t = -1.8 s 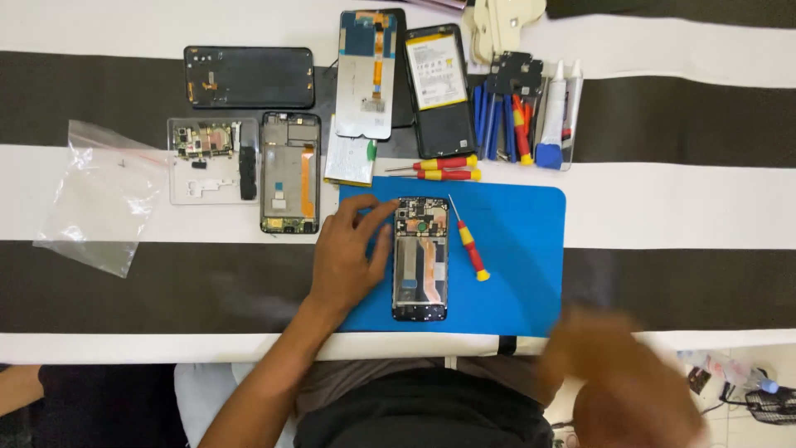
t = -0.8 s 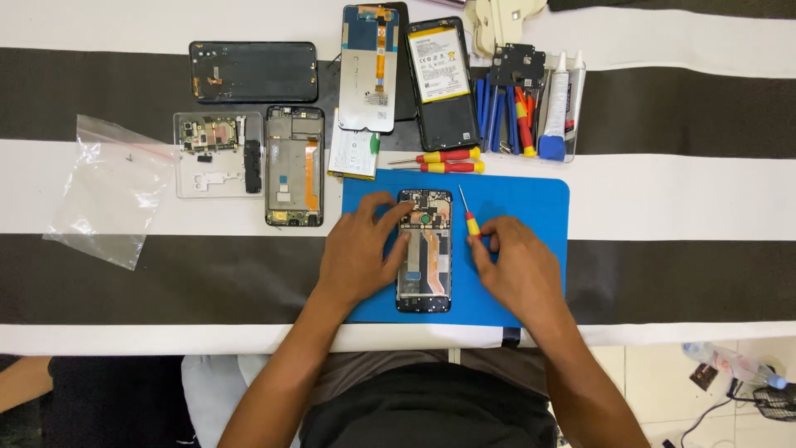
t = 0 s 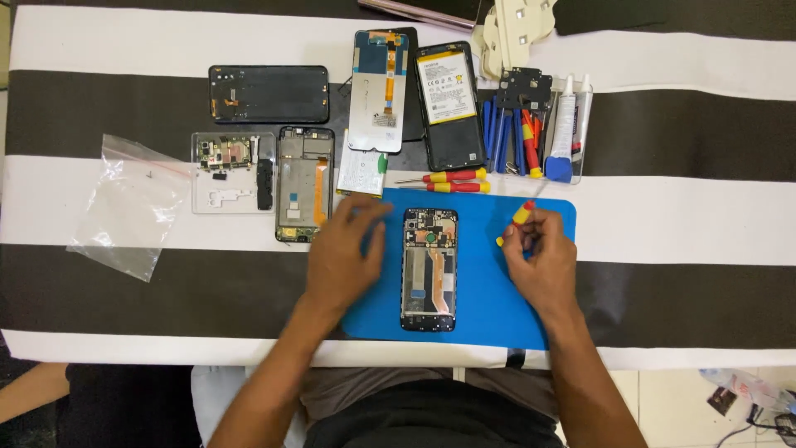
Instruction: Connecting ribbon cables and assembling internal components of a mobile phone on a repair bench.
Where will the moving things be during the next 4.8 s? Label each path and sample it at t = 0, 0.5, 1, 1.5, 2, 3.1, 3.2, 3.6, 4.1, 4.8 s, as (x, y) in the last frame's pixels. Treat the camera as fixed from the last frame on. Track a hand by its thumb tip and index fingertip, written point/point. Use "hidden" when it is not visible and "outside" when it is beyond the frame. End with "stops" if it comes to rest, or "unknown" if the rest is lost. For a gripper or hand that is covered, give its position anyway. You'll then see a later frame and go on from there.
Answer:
red and yellow screwdriver: (519, 219) (511, 203) (498, 204) (505, 215) (491, 213) (494, 212) stops
black phone back cover: (269, 95) (269, 95) (269, 95) (269, 95) (269, 95) (269, 95) (269, 95) (269, 95) (266, 90) (253, 76)
left hand: (378, 223)/(390, 210) (356, 142)/(360, 128) (365, 155)/(379, 141) (313, 136)/(324, 124) (323, 136)/(334, 128) (365, 148)/(377, 142) (367, 148)/(376, 143) (315, 125)/(305, 108) (290, 110)/(297, 110) (266, 82)/(272, 82)
right hand: (512, 223)/(524, 218) (507, 221)/(514, 220) (503, 220)/(508, 220) (504, 225)/(511, 228) (492, 192)/(503, 198) stops

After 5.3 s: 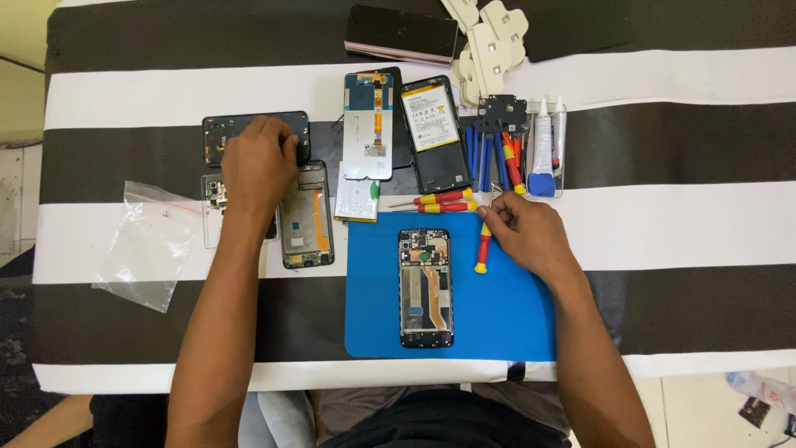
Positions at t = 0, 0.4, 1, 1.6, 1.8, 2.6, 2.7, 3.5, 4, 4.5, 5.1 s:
red and yellow screwdriver: (486, 231) (486, 232) (487, 233) (493, 236) (518, 265) hidden hidden (516, 272) stops
small black SIM tray: hidden hidden hidden (350, 177) (452, 236) (466, 249) (474, 248) stops
left hand: (295, 140)/(290, 142) (348, 141)/(330, 143) (335, 130)/(329, 131) (364, 183)/(369, 175) (440, 242)/(440, 234) (404, 247)/(411, 237) (404, 247)/(410, 235) (395, 240)/(403, 232) (396, 211)/(401, 208) stops
right hand: (485, 211)/(490, 219) (485, 212)/(490, 219) (486, 212)/(490, 217) (493, 217)/(498, 226) (511, 244)/(523, 257) (476, 253)/(469, 244) (482, 255)/(477, 245) (503, 264)/(490, 252) (553, 175)/(540, 172) (535, 183)/(527, 185) (525, 188)/(516, 188)

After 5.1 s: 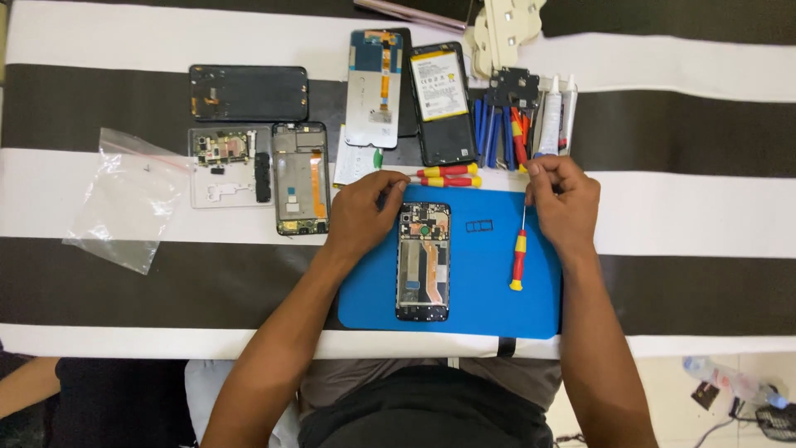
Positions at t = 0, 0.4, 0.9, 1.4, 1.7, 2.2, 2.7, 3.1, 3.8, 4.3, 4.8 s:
left hand: (402, 180)/(406, 180) (402, 181)/(407, 180) (401, 181)/(407, 180) (399, 180)/(405, 179) (398, 179)/(404, 178) (400, 180)/(404, 180) (407, 193)/(408, 180) (403, 283)/(410, 248) (405, 278)/(415, 250) (410, 283)/(416, 251) (411, 283)/(416, 250)
right hand: (534, 164)/(525, 164) (525, 169)/(518, 166) (500, 182)/(493, 172) (507, 180)/(503, 176) (486, 199)/(479, 193) (426, 258)/(405, 267) (442, 270)/(430, 279) (423, 290)/(416, 295) (448, 292)/(434, 291) (434, 295)/(431, 301) (451, 297)/(438, 301)

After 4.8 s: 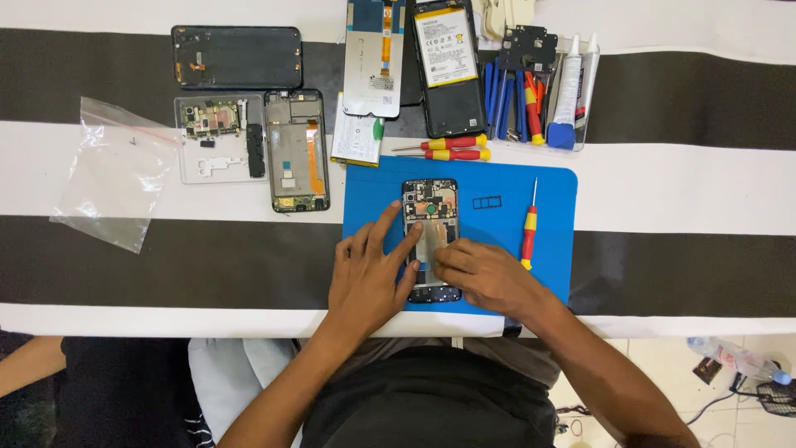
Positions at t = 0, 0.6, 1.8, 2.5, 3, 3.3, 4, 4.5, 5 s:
display panel with orange ribbon cable: (373, 53) (373, 53) (373, 53) (373, 53) (373, 53) (381, 51) (390, 81) (445, 222) (494, 184)
left hand: (414, 261)/(420, 227) (414, 261)/(421, 227) (415, 261)/(420, 226) (412, 259)/(415, 227) (400, 147)/(383, 116) (414, 90)/(356, 40) (387, 147)/(353, 90) (410, 288)/(429, 236) (386, 255)/(385, 231)
right hand: (456, 276)/(443, 280) (463, 272)/(446, 280) (436, 278)/(419, 278) (449, 275)/(438, 276) (451, 274)/(444, 275) (434, 275)/(435, 270) (427, 274)/(426, 268) (473, 194)/(473, 137) (543, 150)/(541, 124)

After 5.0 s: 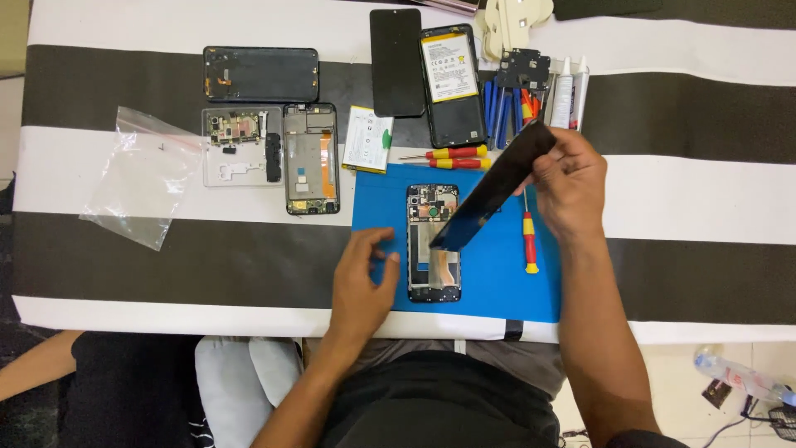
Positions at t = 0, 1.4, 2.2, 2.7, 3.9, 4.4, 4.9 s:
phone chassis with motherboard: (434, 244) (433, 243) (409, 231) (372, 242) (402, 227) (413, 218) (429, 231)
display panel with orange ribbon cable: (494, 187) (524, 172) (547, 163) (536, 165) (515, 235) (480, 217) (472, 207)
left hand: (393, 253)/(392, 230) (457, 306)/(453, 271) (410, 292)/(403, 273) (333, 286)/(339, 255) (345, 229)/(355, 203) (360, 208)/(375, 169) (396, 203)/(415, 169)
right hand: (538, 155)/(536, 132) (578, 150)/(579, 127) (602, 140)/(592, 130) (592, 141)/(584, 131) (547, 180)/(554, 162) (524, 162)/(519, 141) (512, 153)/(506, 137)

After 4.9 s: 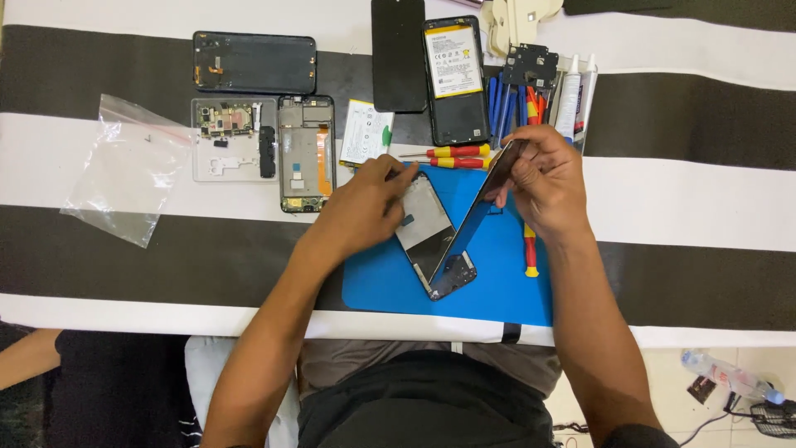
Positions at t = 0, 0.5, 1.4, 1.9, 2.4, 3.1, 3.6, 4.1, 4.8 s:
phone chassis with motherboard: (429, 234) (422, 232) (422, 232) (422, 232) (422, 232) (422, 232) (429, 236) (440, 234) (434, 250)
display panel with orange ribbon cable: (475, 213) (506, 229) (489, 250) (480, 266) (464, 255) (473, 238) (500, 234) (520, 240) (525, 276)
left hand: (396, 205)/(417, 171) (455, 266)/(469, 236) (444, 255)/(447, 250) (393, 197)/(407, 194) (391, 224)/(396, 201) (389, 229)/(377, 216) (408, 234)/(392, 210) (408, 224)/(409, 205) (405, 258)/(427, 266)
right hand: (519, 158)/(513, 141) (540, 181)/(544, 159) (511, 203)/(503, 176) (514, 221)/(491, 198) (485, 197)/(475, 187) (498, 185)/(489, 171) (536, 183)/(526, 167) (564, 182)/(556, 163) (543, 240)/(534, 250)

